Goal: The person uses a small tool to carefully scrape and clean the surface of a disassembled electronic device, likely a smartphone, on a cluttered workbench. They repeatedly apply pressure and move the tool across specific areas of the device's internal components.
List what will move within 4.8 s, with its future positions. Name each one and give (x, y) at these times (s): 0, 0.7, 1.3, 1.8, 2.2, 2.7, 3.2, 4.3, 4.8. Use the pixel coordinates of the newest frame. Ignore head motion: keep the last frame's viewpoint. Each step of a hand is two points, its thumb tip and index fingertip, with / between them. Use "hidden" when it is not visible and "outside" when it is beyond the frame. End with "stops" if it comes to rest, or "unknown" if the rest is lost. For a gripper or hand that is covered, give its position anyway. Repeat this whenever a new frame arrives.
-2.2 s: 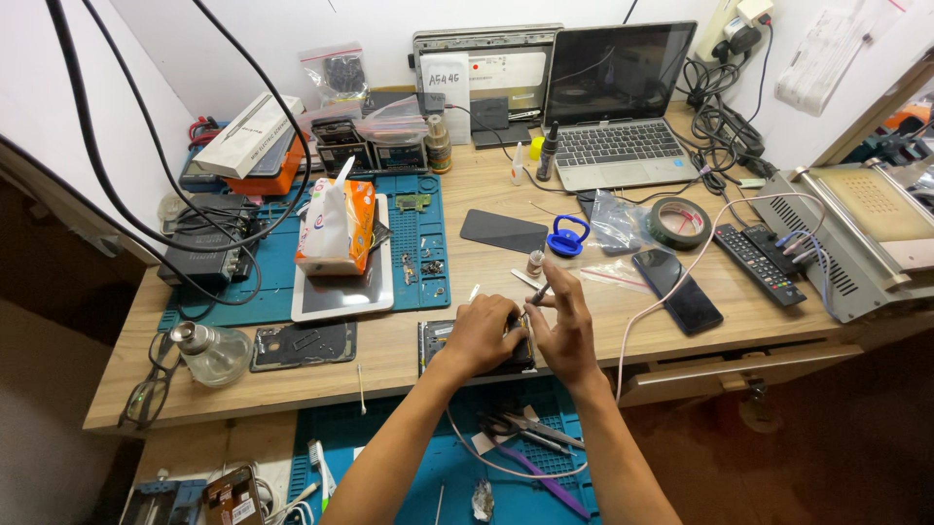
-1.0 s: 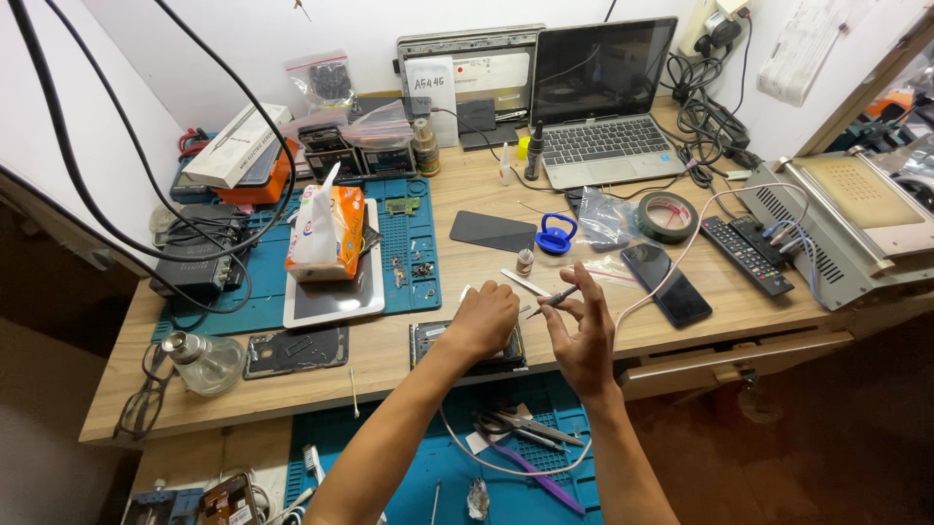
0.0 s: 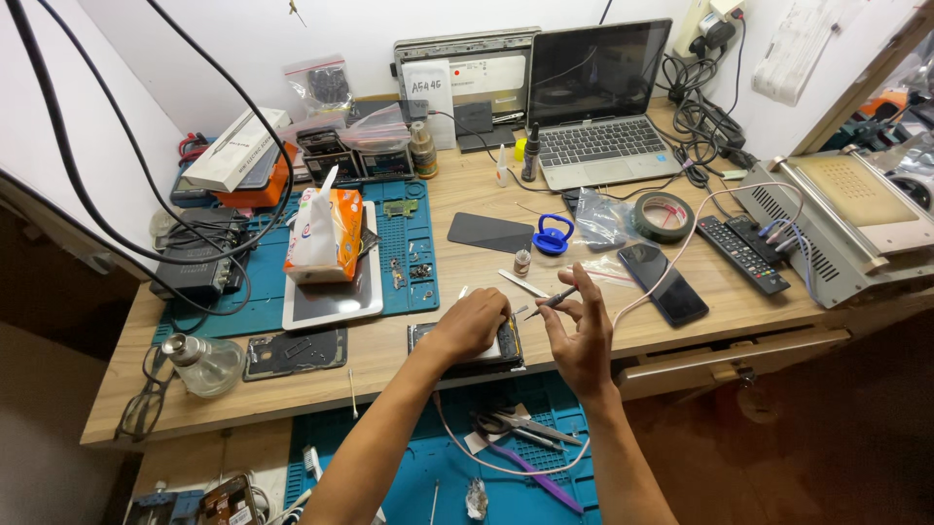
small dark precision screwdriver: (555, 299) (552, 300) (554, 300) (550, 304) (533, 315) (542, 322) (537, 331) stops
left hand: (503, 320)/(502, 317) (506, 323)/(507, 313) (498, 331)/(504, 311) (439, 315)/(435, 313) (321, 351)/(314, 339) (304, 357)/(300, 336) (447, 371)/(438, 333) (490, 369)/(481, 321) (501, 370)/(498, 328)
right hand: (544, 307)/(578, 264) (543, 307)/(577, 263) (544, 308)/(581, 265) (541, 311)/(576, 267) (526, 323)/(552, 277) (533, 333)/(561, 285) (528, 342)/(549, 293) (520, 336)/(529, 291) (520, 340)/(535, 294)

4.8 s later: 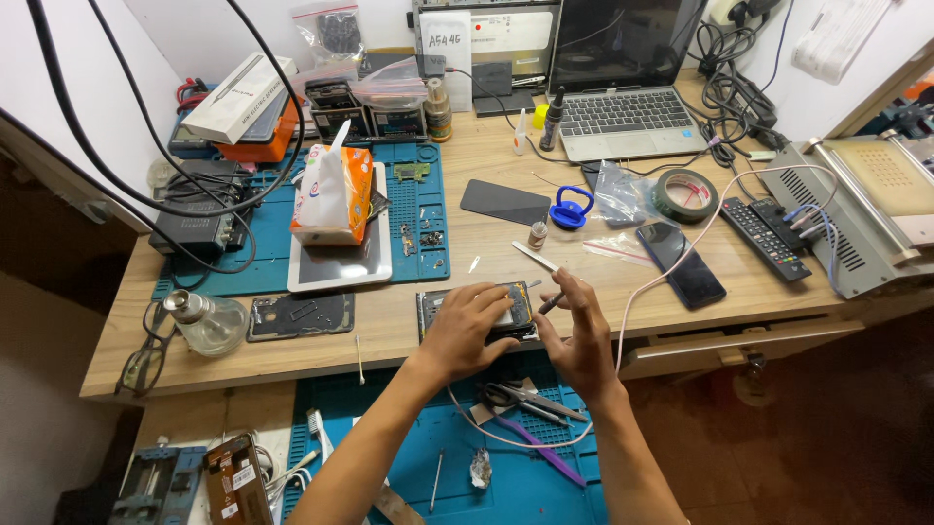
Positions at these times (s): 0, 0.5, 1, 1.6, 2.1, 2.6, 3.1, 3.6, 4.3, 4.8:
small dark precision screwdriver: (550, 303) (557, 304) (492, 306) (461, 318) (461, 322) (462, 322) (458, 315) stops
left hand: (512, 344)/(512, 302) (521, 333)/(521, 312) (415, 321)/(427, 305) (443, 344)/(440, 324) stops
right hand: (536, 315)/(558, 268) (549, 313)/(576, 267) (484, 317)/(505, 267) (461, 332)/(458, 290) (462, 334)/(461, 294) (462, 332)/(461, 292) (451, 330)/(449, 288) (458, 328)/(459, 285) stops

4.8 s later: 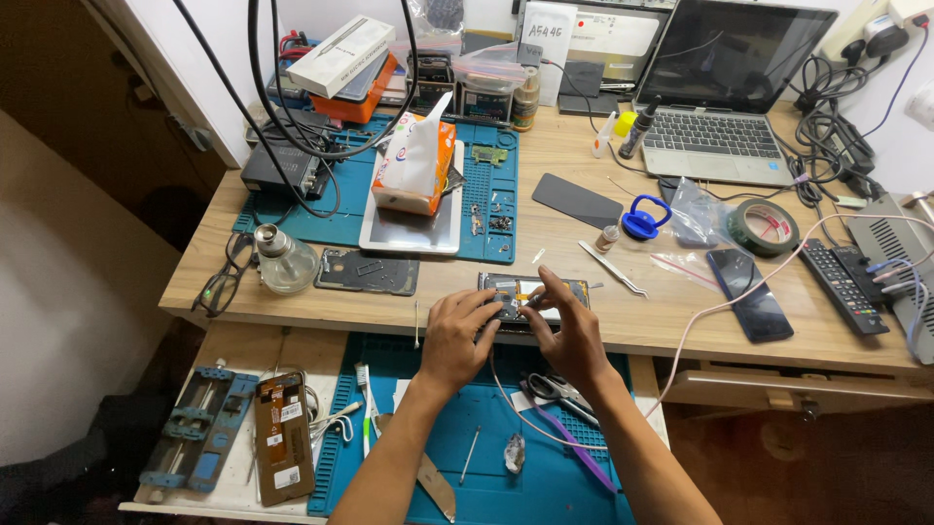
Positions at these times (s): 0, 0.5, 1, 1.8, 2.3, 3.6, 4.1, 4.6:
right hand: (526, 313)/(542, 268) (517, 317)/(512, 271) (523, 312)/(539, 265) (525, 312)/(539, 266) (527, 311)/(536, 267) (521, 318)/(531, 277) (522, 314)/(525, 270) (526, 316)/(561, 282)

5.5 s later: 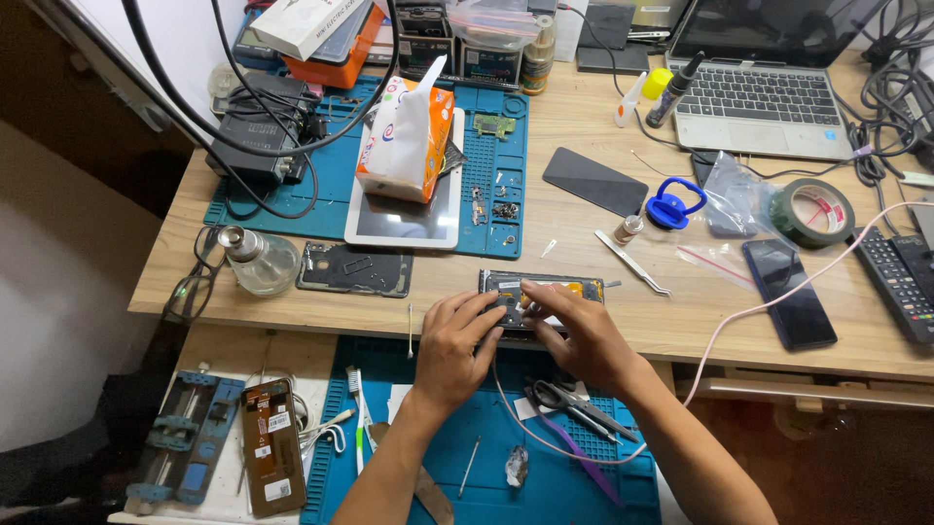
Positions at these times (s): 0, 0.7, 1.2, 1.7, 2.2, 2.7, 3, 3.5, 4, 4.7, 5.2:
right hand: (527, 322)/(519, 280) (530, 318)/(522, 286) (524, 322)/(510, 291) (528, 319)/(524, 285) (533, 322)/(528, 286) (531, 322)/(528, 285) (535, 319)/(525, 281) (533, 326)/(531, 281) (526, 325)/(531, 282) (528, 326)/(540, 277) (522, 324)/(530, 278)

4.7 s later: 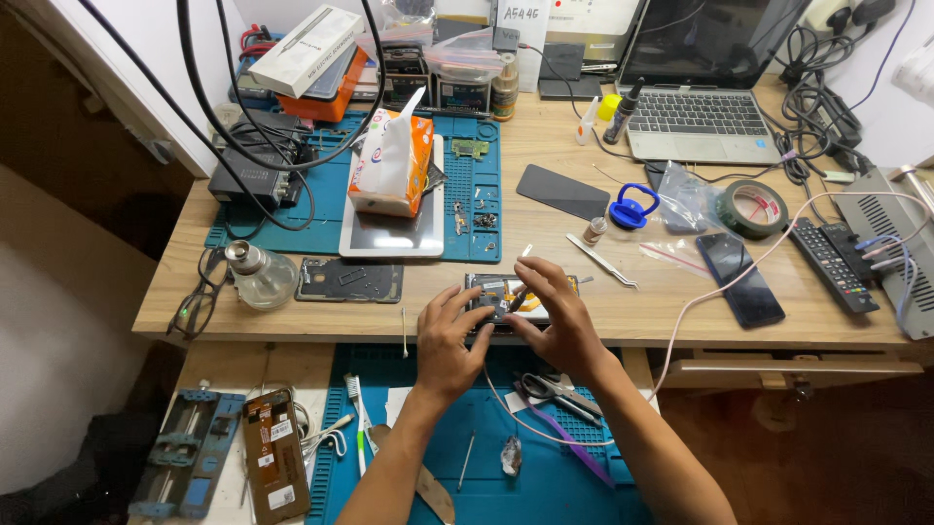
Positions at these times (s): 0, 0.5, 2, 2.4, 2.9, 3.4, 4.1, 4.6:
small dark precision screwdriver: (518, 299) (515, 298) (536, 285) (526, 287) (511, 284) stops
left hand: (492, 326)/(494, 310) (491, 326)/(493, 310) (491, 316)/(490, 317) (449, 302)/(452, 315) (363, 277)/(361, 294) (363, 288)/(359, 286) (494, 330)/(493, 305) (495, 325)/(494, 301)
right hand: (511, 313)/(517, 263) (505, 311)/(509, 264) (525, 294)/(552, 248) (517, 295)/(529, 255) (508, 295)/(500, 249) (508, 299)/(507, 253) (510, 303)/(511, 260) (512, 305)/(510, 262)

